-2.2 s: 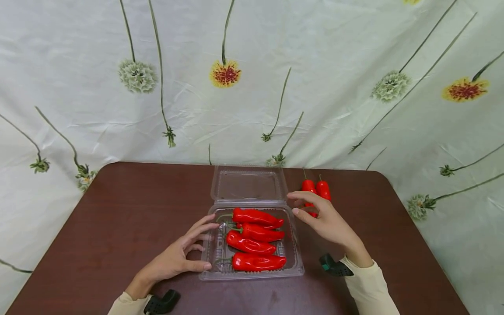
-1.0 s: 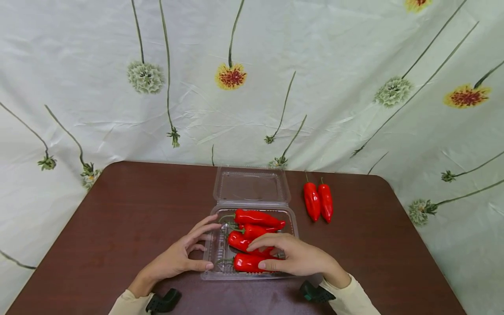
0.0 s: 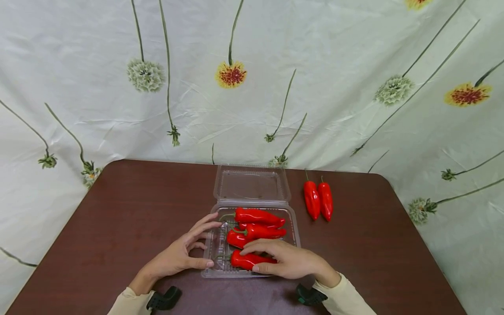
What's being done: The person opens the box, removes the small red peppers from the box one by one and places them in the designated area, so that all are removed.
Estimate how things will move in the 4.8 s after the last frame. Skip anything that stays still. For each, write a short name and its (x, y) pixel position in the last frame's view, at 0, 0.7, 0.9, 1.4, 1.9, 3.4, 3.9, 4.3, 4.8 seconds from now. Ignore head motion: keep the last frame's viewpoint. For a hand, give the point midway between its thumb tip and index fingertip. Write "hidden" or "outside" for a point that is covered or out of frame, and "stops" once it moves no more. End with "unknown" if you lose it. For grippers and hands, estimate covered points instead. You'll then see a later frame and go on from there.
red pepper: (254, 262) (253, 259) (253, 259) (255, 256) (261, 246) (327, 195) (342, 194) (343, 196) (343, 201)
right hand: (237, 262) (237, 260) (237, 258) (238, 256) (246, 245) (314, 186) (329, 185) (333, 188) (331, 192)

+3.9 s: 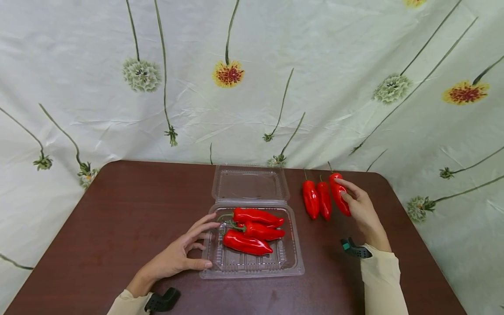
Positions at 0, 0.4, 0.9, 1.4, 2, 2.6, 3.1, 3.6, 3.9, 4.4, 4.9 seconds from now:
red pepper: (340, 193) (342, 196) (342, 201) (338, 204) stops
red pepper: (263, 232) (263, 232) (263, 232) (263, 232) (263, 232) (263, 232) (263, 232) (263, 232) (263, 232) (258, 237) (254, 245)
right hand: (328, 184) (332, 187) (330, 192) (328, 193) (331, 191) (323, 186) (288, 193) (259, 217) (249, 230) (245, 238) (241, 248)

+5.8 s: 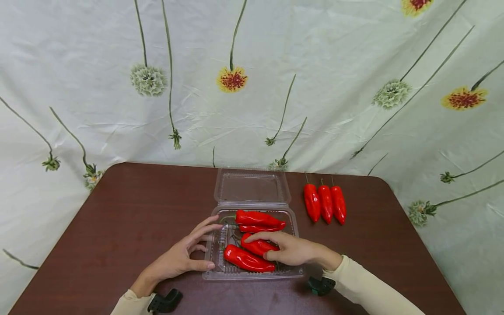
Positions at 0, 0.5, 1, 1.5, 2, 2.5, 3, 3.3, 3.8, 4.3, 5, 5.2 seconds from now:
red pepper: (260, 246) (264, 243) (274, 239) (284, 236) (303, 231) (329, 217) (344, 199) (350, 198) (356, 201) (355, 205) (352, 202) (351, 202)
right hand: (245, 248) (248, 248) (255, 240) (263, 232) (283, 222) (312, 205) (329, 189) (335, 189) (344, 193) (344, 198) stops

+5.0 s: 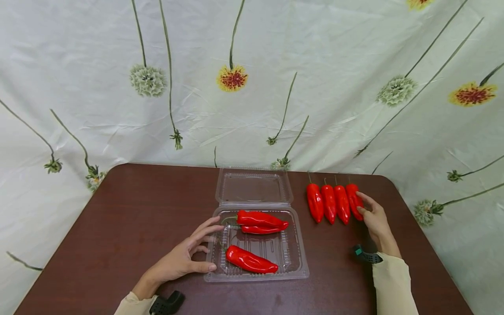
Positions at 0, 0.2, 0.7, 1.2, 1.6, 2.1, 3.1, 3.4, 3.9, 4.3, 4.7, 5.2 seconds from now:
right hand: (347, 198) (347, 199) (350, 198) (348, 192) (335, 190) (306, 196) (244, 239) (238, 245) (233, 255) stops

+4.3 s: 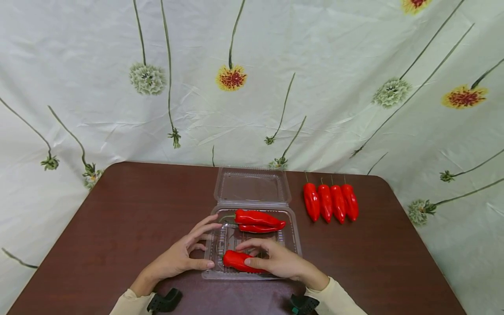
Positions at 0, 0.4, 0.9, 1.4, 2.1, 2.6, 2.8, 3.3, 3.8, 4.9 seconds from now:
red pepper: (244, 262) (245, 263) (245, 261) (249, 256) (272, 236) (298, 228) (308, 226) (320, 232) (327, 240) (326, 248)
right hand: (230, 255) (230, 257) (230, 255) (232, 249) (254, 229) (280, 221) (289, 219) (300, 222) (309, 230) (309, 238)

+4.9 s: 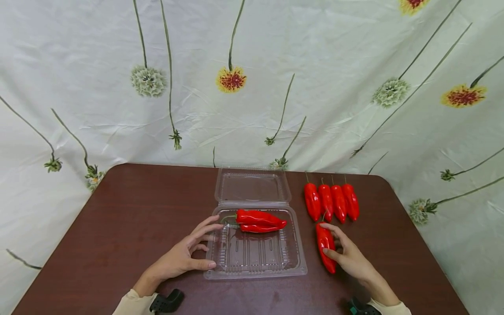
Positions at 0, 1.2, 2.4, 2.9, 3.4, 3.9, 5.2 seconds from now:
right hand: (310, 238) (314, 235) (306, 225) (280, 218) (247, 216) (238, 217) (240, 222)

